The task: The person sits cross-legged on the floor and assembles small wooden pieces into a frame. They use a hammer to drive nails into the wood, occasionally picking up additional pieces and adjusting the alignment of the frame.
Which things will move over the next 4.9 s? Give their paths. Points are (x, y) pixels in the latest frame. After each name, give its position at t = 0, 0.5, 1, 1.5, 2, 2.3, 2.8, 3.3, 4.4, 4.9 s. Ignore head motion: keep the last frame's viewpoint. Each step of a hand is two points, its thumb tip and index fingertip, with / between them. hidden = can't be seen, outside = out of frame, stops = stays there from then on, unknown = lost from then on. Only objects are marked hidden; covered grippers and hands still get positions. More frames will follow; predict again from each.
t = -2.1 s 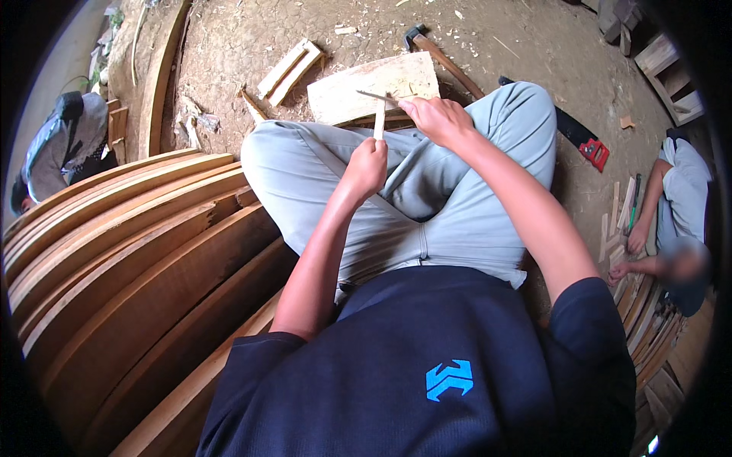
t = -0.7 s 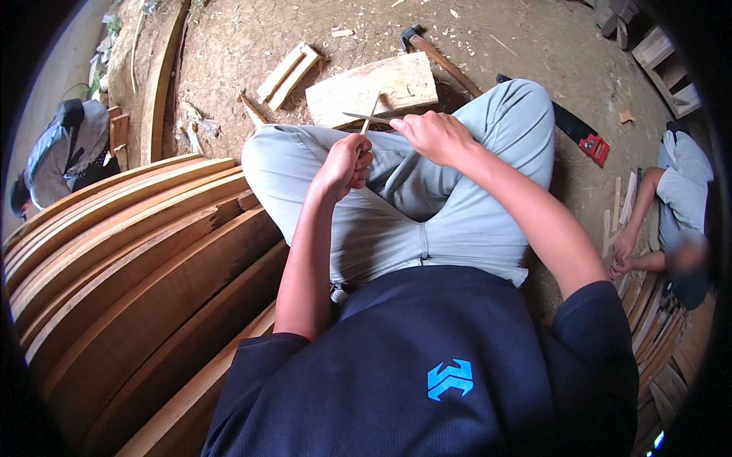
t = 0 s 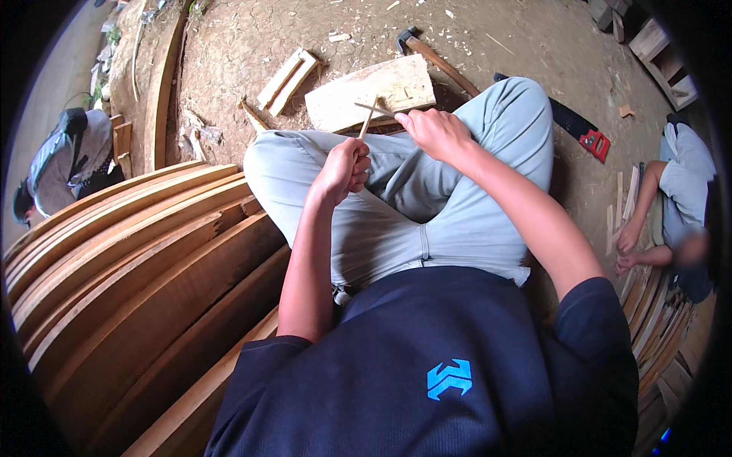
thin wooden strip: (366, 125) (365, 123) (366, 126) (366, 127) (365, 123) (364, 123) (343, 99) (369, 105) (381, 103) (387, 106)
knife with wooden handle: (392, 114) (394, 101) (397, 101) (394, 103) (393, 104) (398, 100) (408, 83) (391, 77) stops
left hand: (362, 141)/(360, 155) (360, 140)/(358, 152) (361, 140)/(360, 153) (363, 140)/(362, 153) (359, 140)/(361, 150) (357, 141)/(358, 152) (344, 130)/(348, 142) (356, 139)/(362, 155) (361, 130)/(377, 149) (371, 130)/(380, 145)
right hand: (401, 116)/(418, 129) (402, 104)/(410, 112) (402, 104)/(410, 110) (399, 106)/(410, 114) (400, 105)/(411, 116) (400, 100)/(410, 110) (402, 89)/(412, 77) (393, 68)/(388, 73) (393, 80)/(385, 73) (406, 61)/(391, 66)

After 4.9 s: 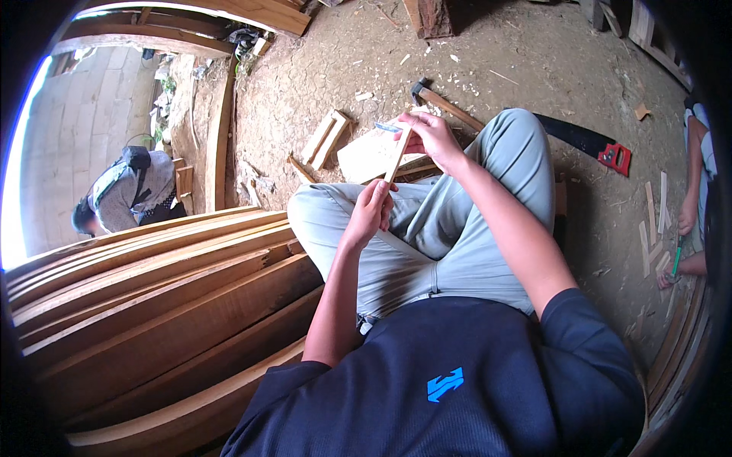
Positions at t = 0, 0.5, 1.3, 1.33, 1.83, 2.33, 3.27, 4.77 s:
thin wooden strip: (397, 158) (401, 160) (416, 175) (416, 176) (405, 162) (404, 160) (402, 156) (413, 163)
left hand: (384, 180)/(395, 193) (397, 183)/(398, 199) (415, 209)/(405, 214) (415, 209)/(405, 214) (407, 198)/(416, 203) (405, 196)/(418, 197) (403, 193)/(414, 190) (403, 193)/(413, 192)
right hand: (407, 115)/(399, 121) (402, 140)/(400, 134) (417, 152)/(420, 155) (417, 151)/(420, 155) (407, 153)/(411, 155) (407, 147)/(409, 149) (409, 140)/(408, 141) (420, 121)/(419, 121)

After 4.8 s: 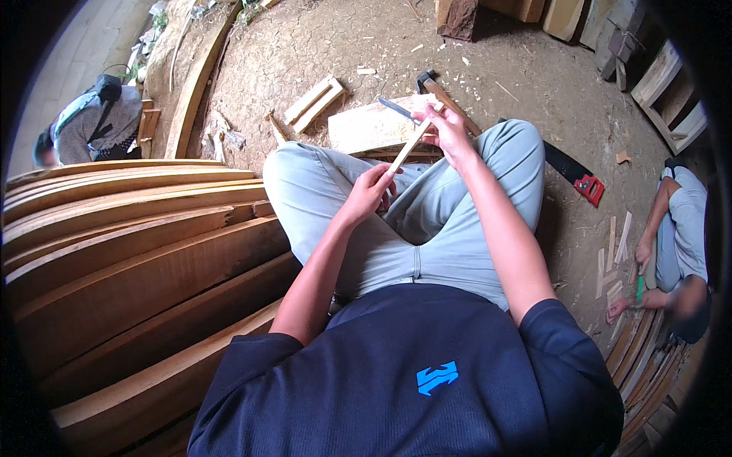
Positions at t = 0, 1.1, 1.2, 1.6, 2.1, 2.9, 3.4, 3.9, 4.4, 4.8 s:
thin wooden strip: (409, 145) (405, 153) (397, 158) (402, 138) (404, 156) (382, 141) stops
left hand: (394, 171)/(401, 173) (391, 175)/(391, 180) (386, 174)/(387, 182) (376, 162)/(376, 174) (397, 175)/(396, 175) (386, 162)/(384, 158) (385, 162)/(381, 160) stops
right hand: (428, 107)/(423, 107) (409, 122)/(399, 113) (400, 122)/(391, 113) (414, 103)/(408, 96) (407, 134)/(419, 120) (480, 182)/(523, 154) (483, 178)/(523, 154) (486, 179)/(524, 155) (488, 179)/(524, 156) (495, 186)/(525, 163)

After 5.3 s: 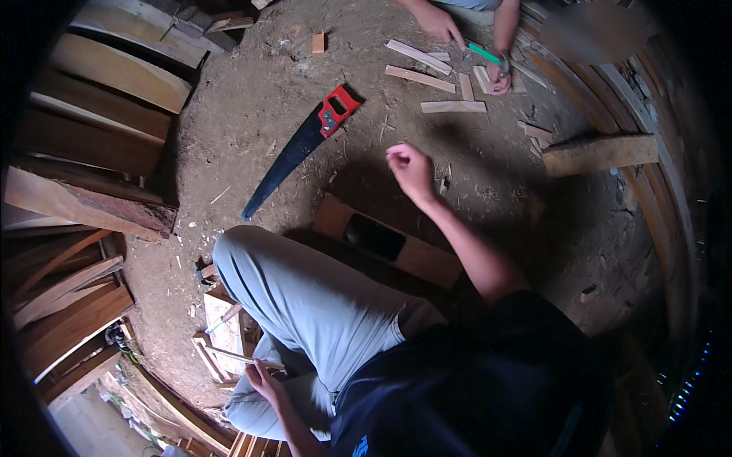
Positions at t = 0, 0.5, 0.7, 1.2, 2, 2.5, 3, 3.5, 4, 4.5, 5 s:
thin wooden strip: (241, 358) (235, 364) (235, 365) (231, 365) (188, 450) outside outside outside outside (191, 424) (201, 361)
small metal nail: hidden hidden hidden hidden hidden hidden hidden hidden (463, 62) (394, 104) hidden
left hand: (253, 361)/(258, 363) (243, 367)/(252, 370) (242, 367)/(251, 371) (241, 369)/(247, 372) (199, 443)/(199, 445) (197, 454)/(197, 456) outside outside outside (209, 421)/(204, 420) (215, 358)/(217, 355)
right hand: (389, 158)/(387, 153) (440, 94)/(439, 85) (434, 88)/(438, 79) (441, 65)/(452, 60) (458, 56)/(469, 55) (466, 68)/(469, 66) (472, 62)/(480, 64) (474, 64)/(476, 64) (458, 70)/(459, 70) (397, 113)/(394, 114) (298, 122)/(291, 120)

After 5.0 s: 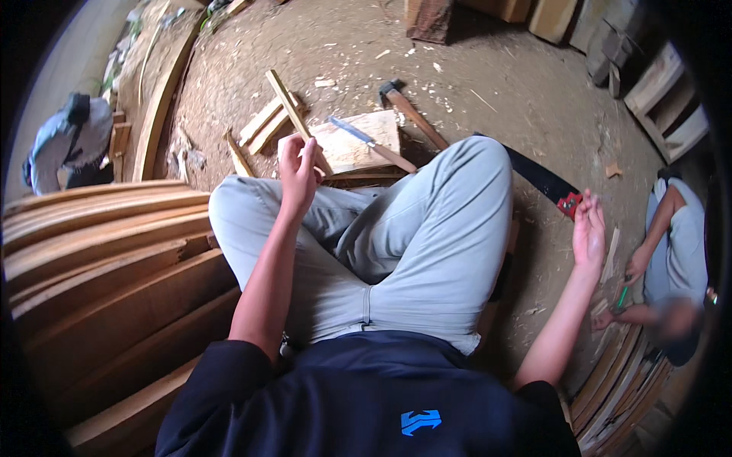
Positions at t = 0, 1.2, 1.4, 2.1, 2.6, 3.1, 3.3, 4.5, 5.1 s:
thin wooden strip: (296, 120) (300, 129) (297, 132) (287, 133) (291, 129) (324, 121) (312, 120) (262, 139) (270, 135)
left hand: (312, 140)/(314, 140) (338, 147)/(319, 153) (334, 148)/(317, 155) (322, 147)/(310, 155) (320, 145)/(313, 156) (352, 146)/(352, 140) (338, 143)/(336, 137) (292, 141)/(292, 140) (297, 141)/(299, 140)
right hand: (592, 203)/(589, 192) (395, 107)/(392, 104) (391, 109)/(395, 104) (390, 109)/(398, 98) (378, 111)/(373, 102) (349, 134)/(348, 113) (344, 131)/(346, 108) (331, 166)/(331, 163) (339, 145)/(336, 141)

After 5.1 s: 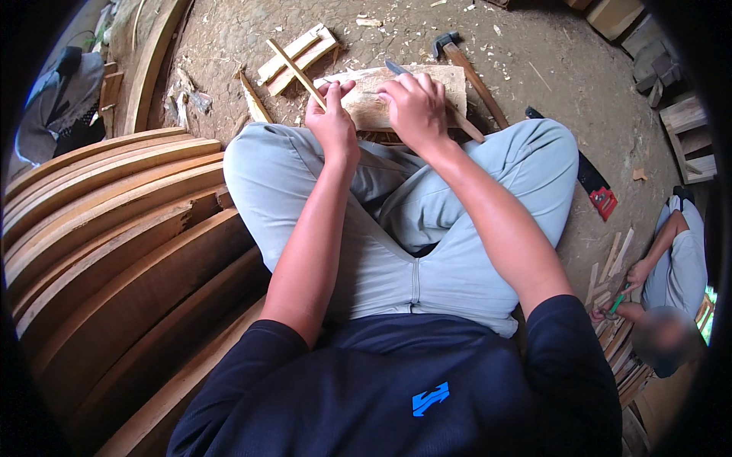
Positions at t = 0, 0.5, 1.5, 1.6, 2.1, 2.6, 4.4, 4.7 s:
thin wooden strip: (299, 74) (312, 73) (342, 65) (336, 64) (289, 76) (273, 79) (315, 67) (365, 64)
knife with wooden handle: (447, 107) (447, 107) (447, 107) (447, 107) (440, 98) (430, 118) (376, 42) (376, 42)
small metal nail: (373, 93) (373, 88) (374, 80) (367, 78) (338, 82) (328, 81) (356, 81) (390, 93)
left hand: (333, 84)/(334, 83) (343, 84)/(345, 84) (380, 83)/(378, 84) (373, 82)/(369, 82) (333, 79)/(328, 80) (316, 76)/(310, 76) (356, 80)/(346, 76) (391, 90)/(389, 89)
right hand: (386, 95)/(382, 89) (452, 43)/(453, 44) (386, 95)/(396, 77) (385, 97)/(395, 77) (456, 120)/(464, 104) (439, 138)/(449, 135) (448, 69)/(444, 56) (423, 80)/(421, 65)

